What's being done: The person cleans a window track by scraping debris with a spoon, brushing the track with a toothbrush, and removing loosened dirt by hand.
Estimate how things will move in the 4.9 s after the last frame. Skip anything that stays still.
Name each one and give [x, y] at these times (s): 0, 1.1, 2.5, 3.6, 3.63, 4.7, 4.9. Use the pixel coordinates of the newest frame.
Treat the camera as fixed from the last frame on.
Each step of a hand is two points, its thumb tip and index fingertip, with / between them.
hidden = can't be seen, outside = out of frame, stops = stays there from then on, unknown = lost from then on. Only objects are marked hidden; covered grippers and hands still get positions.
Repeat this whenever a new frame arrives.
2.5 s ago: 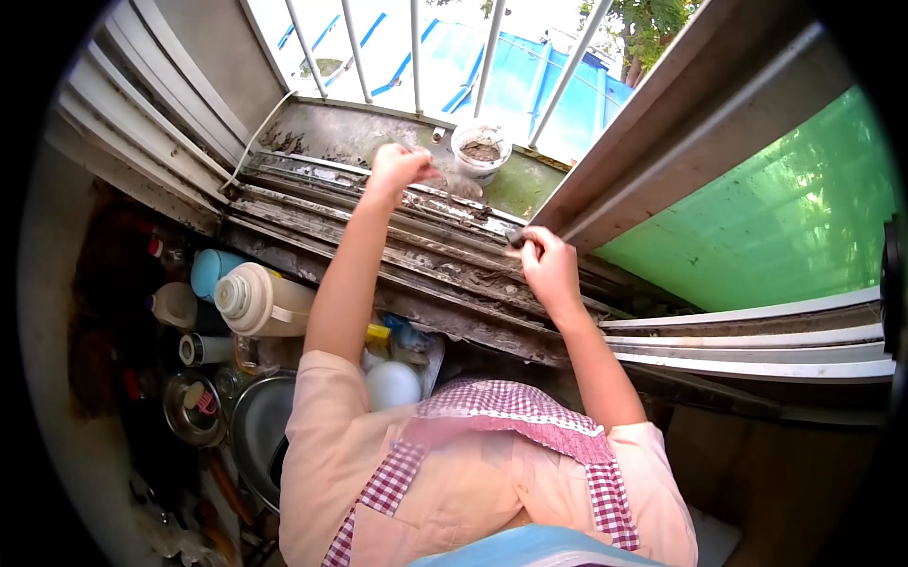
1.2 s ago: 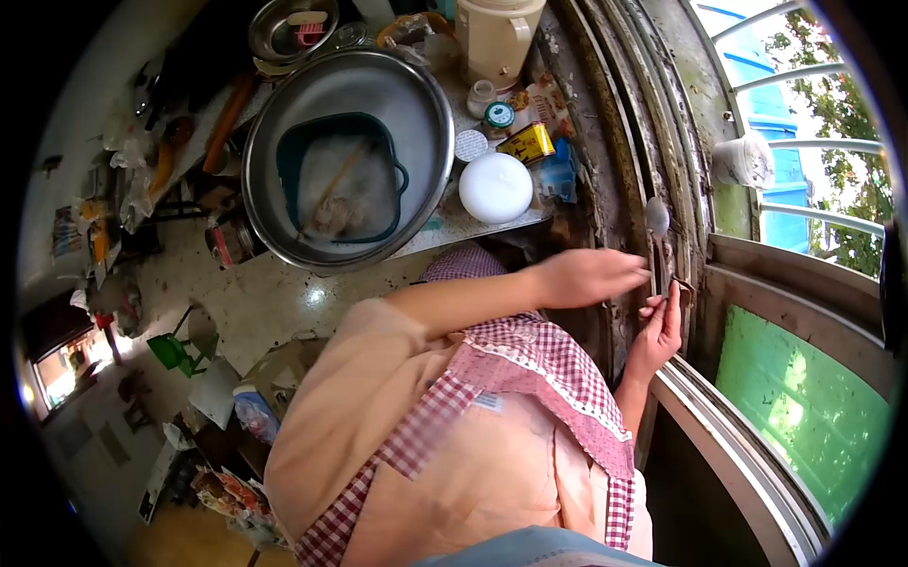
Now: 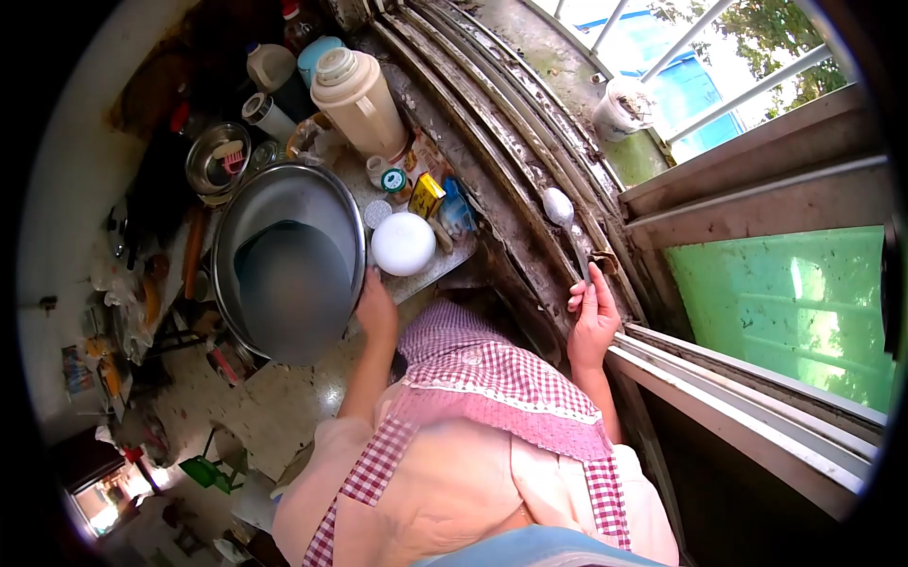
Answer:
metal spoon: [572, 235] [587, 166] [593, 197] [615, 233] [616, 234] [609, 214] [607, 211]
white toothbrush: hidden [401, 16] [421, 28] hidden hidden [420, 3] [421, 2]
left hand: [386, 284]/[371, 267] [407, 35]/[401, 34] [415, 46]/[414, 49] [408, 25]/[404, 29] [412, 27]/[408, 30] [413, 17]/[408, 20] [408, 9]/[404, 12]
right hand: [589, 287]/[591, 264] [596, 230]/[606, 201] [609, 260]/[612, 233] [624, 297]/[631, 272] [624, 296]/[632, 271] [618, 268]/[623, 247] [619, 264]/[623, 242]

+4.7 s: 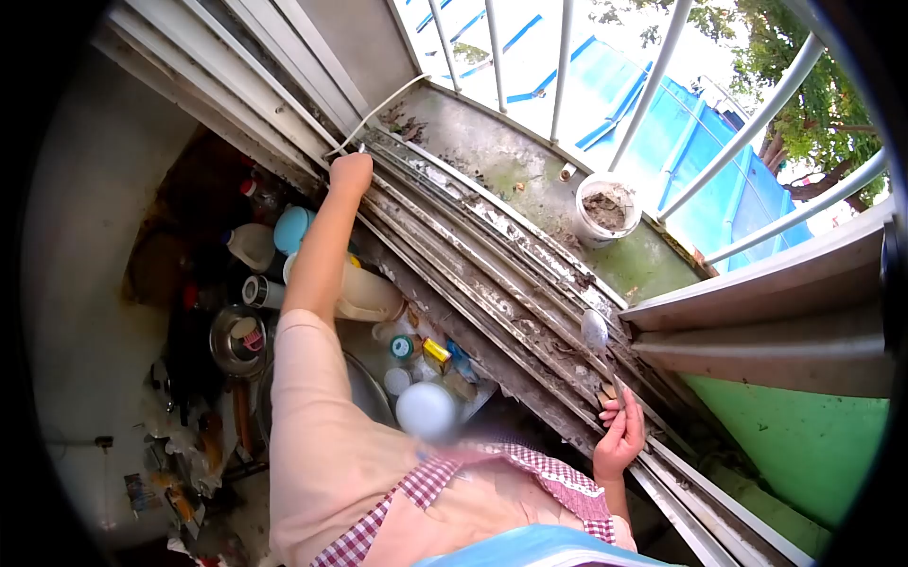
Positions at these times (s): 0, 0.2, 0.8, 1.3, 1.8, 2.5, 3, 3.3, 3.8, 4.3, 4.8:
metal spoon: [604, 357] [601, 357] [606, 348] [600, 353] [601, 350] [602, 349] [595, 332] [498, 214] [401, 149] [376, 133] [413, 153]
white toothbrush: [360, 152] [359, 156] [364, 161] [406, 197] [476, 225] [363, 146] [413, 213] [395, 203] [383, 221] [390, 219] [393, 225]
left hand: [360, 172]/[357, 175] [349, 170]/[347, 173] [356, 176]/[353, 180] [391, 216]/[393, 206] [454, 243]/[462, 227] [351, 168]/[352, 168] [420, 232]/[410, 230] [401, 225]/[391, 217] [388, 230]/[387, 224] [389, 235]/[388, 228] [386, 239]/[383, 228]
right hand: [621, 412]/[623, 390] [621, 409]/[622, 387] [624, 402]/[626, 381] [619, 402]/[620, 383] [620, 401]/[620, 382] [619, 400]/[621, 380] [619, 385]/[620, 361] [524, 231]/[519, 217] [440, 175]/[430, 160] [387, 144]/[388, 140] [428, 156]/[433, 154]

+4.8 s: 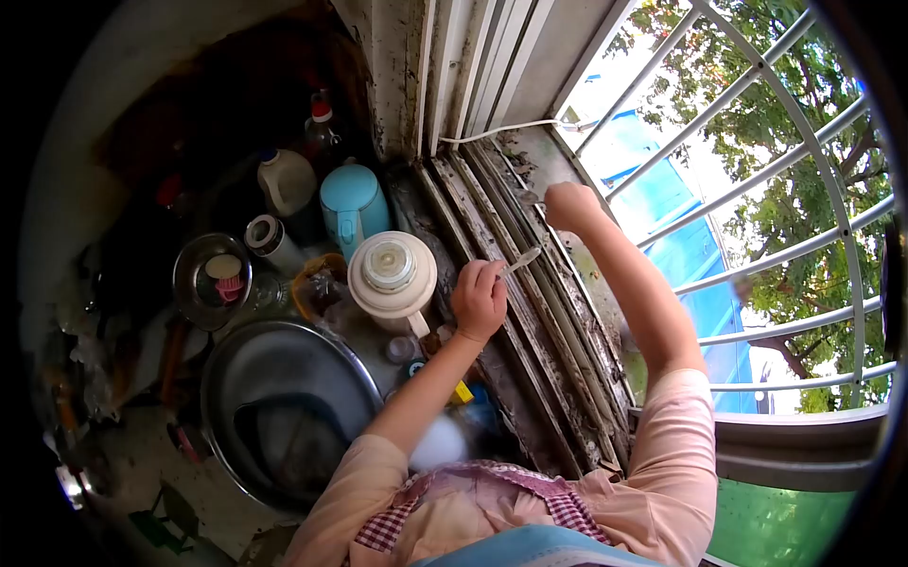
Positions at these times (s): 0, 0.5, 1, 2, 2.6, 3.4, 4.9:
metal spoon: [539, 200] [524, 164] [509, 159] [656, 331] [518, 175] [500, 155] [546, 152]
white toothbrush: [512, 266] [496, 256] stops
right hand: [555, 213]/[555, 211] [532, 176]/[532, 176] [515, 167]/[511, 167] [657, 341]/[644, 332] [530, 200]/[530, 197] [510, 169]/[510, 170] [551, 163]/[549, 163]

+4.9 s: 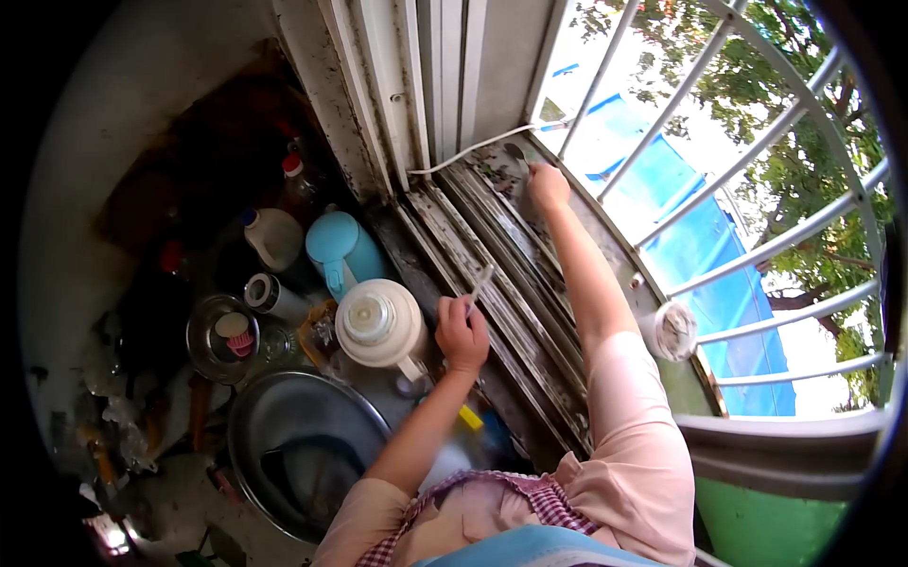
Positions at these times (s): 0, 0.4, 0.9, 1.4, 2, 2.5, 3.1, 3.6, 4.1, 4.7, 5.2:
metal spoon: [525, 162] [531, 186] [561, 204] [584, 224] [559, 253] [696, 314] [568, 220] [581, 265] [637, 273] [499, 180] [491, 183]
right hand: [532, 172]/[530, 173] [546, 191]/[538, 188] [573, 208]/[568, 209] [592, 239]/[585, 235] [569, 262]/[561, 264] [689, 338]/[688, 328] [577, 236]/[571, 226] [591, 278]/[577, 280] [646, 301]/[642, 282] [516, 189]/[500, 184] [504, 195]/[507, 196]

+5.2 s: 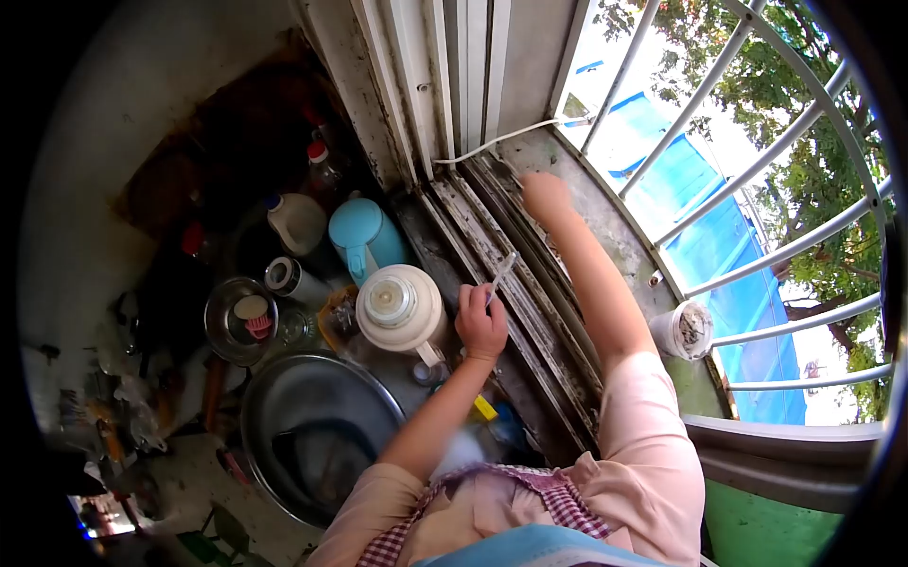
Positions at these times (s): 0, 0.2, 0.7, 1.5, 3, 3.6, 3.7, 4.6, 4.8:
metal spoon: [515, 174] [548, 188] [510, 145] [492, 153] [516, 166] [560, 222] [587, 251] [520, 167] [490, 154]
right hand: [527, 187]/[530, 189] [543, 189]/[538, 196] [498, 143]/[494, 144] [481, 156]/[486, 155] [509, 172]/[513, 170] [546, 235]/[545, 229] [571, 262]/[570, 257] [501, 170]/[503, 167] [476, 159]/[478, 155]

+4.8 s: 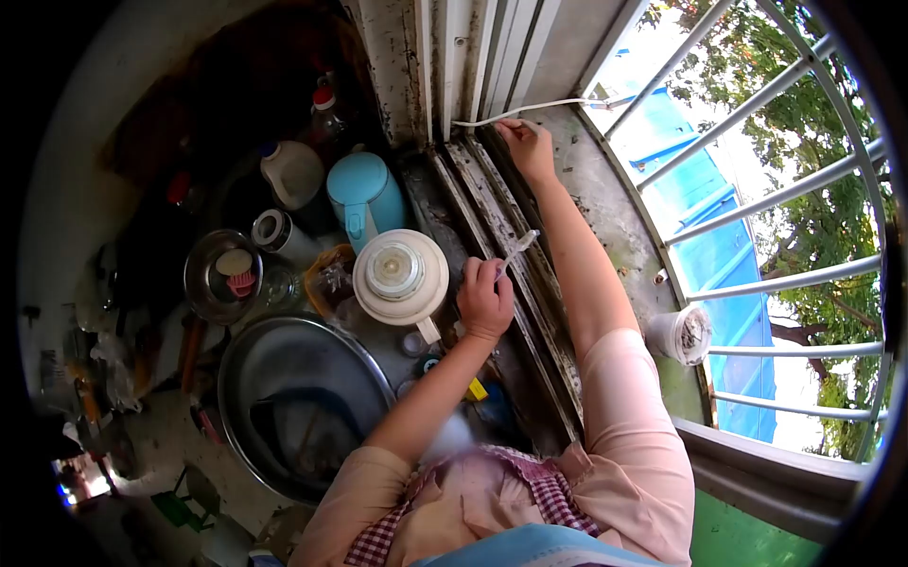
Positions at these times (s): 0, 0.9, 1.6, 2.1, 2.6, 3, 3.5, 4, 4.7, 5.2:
metal spoon: [515, 123] [543, 127] [646, 309] [594, 241] [622, 248] [517, 132] [572, 200] [522, 144] [534, 131] [546, 163]
right hand: [499, 127]/[501, 123] [523, 129]/[523, 129] [625, 309]/[621, 309] [577, 242]/[576, 240] [598, 241]/[599, 238] [502, 133]/[505, 130] [552, 199]/[553, 197] [505, 145]/[508, 141] [513, 132]/[516, 132] [530, 161]/[531, 161]

